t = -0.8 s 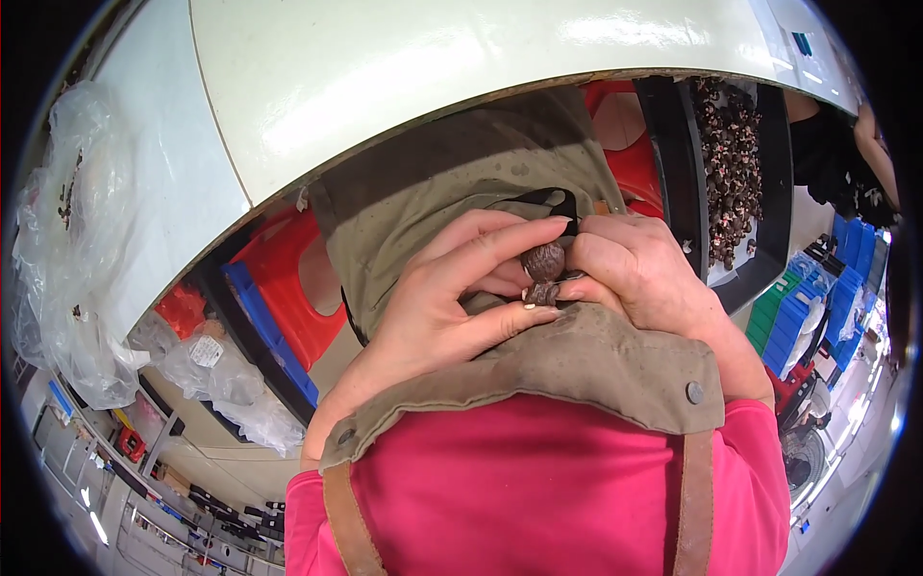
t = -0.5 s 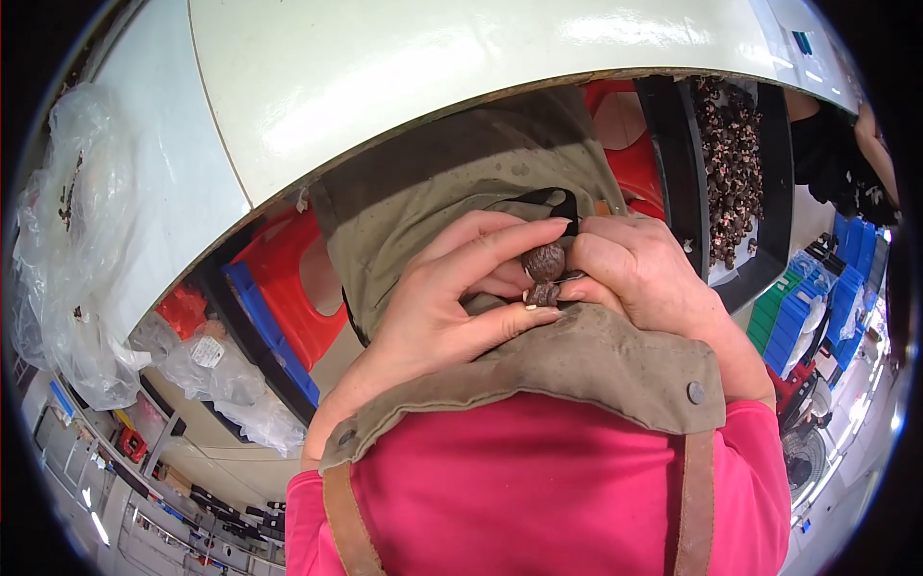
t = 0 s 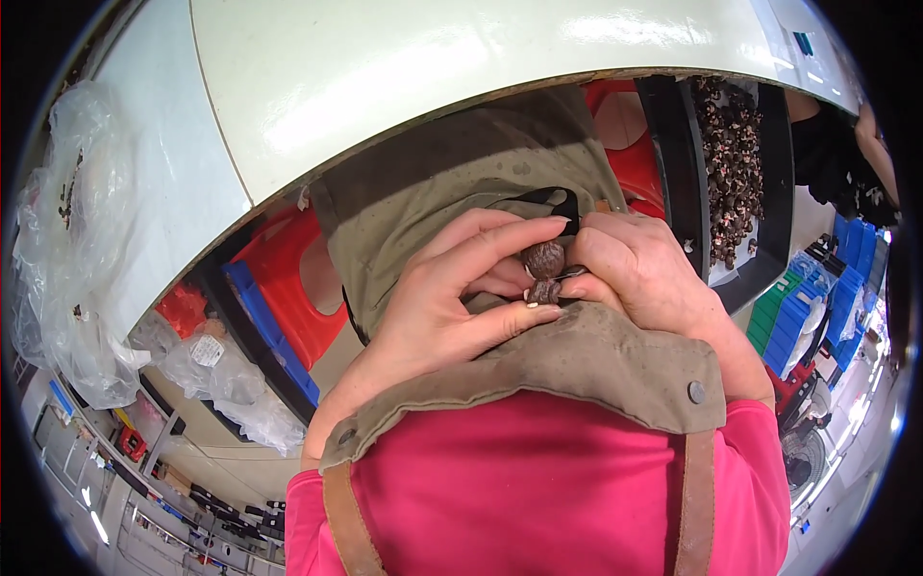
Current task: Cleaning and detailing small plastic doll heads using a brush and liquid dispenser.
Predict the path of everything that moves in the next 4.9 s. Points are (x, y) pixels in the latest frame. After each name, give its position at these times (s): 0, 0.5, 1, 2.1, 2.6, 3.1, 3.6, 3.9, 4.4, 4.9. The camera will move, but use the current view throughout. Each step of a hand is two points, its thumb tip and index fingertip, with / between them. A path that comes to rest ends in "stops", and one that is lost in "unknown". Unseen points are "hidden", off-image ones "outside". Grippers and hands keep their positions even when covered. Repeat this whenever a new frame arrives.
small metal trimming blade tool: (574, 271) (574, 271) (611, 235) (569, 262) (572, 263) (569, 267) (584, 263) (571, 272) (565, 275) (572, 264)
right hand: (557, 300)/(585, 265) (555, 300)/(584, 262) (564, 275)/(595, 244) (572, 276)/(572, 259) (566, 281)/(576, 265) (568, 282)/(574, 263) (588, 272)/(579, 263) (587, 276)/(573, 266) (583, 279)/(573, 270) (579, 281)/(576, 263)

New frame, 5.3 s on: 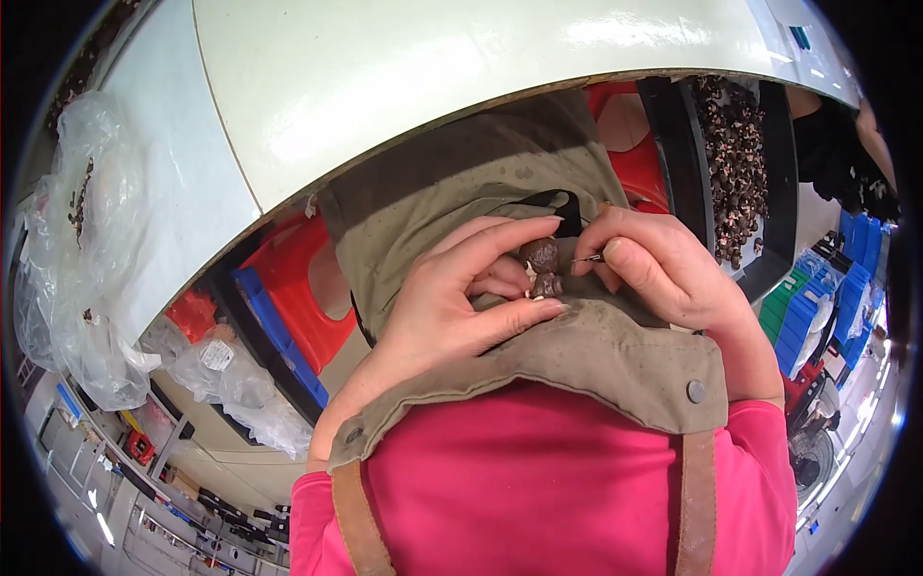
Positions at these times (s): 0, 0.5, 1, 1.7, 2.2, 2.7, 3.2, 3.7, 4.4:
small metal trimming blade tool: (593, 258) (571, 273) (568, 275) (582, 268) (571, 274) stops
right hand: (602, 260)/(590, 263) (585, 277)/(576, 268) (582, 284)/(576, 274) (585, 282)/(580, 272) (582, 283)/(575, 276) (575, 285)/(574, 271) (575, 283)/(572, 270) (579, 280)/(572, 272) (571, 288)/(574, 269)

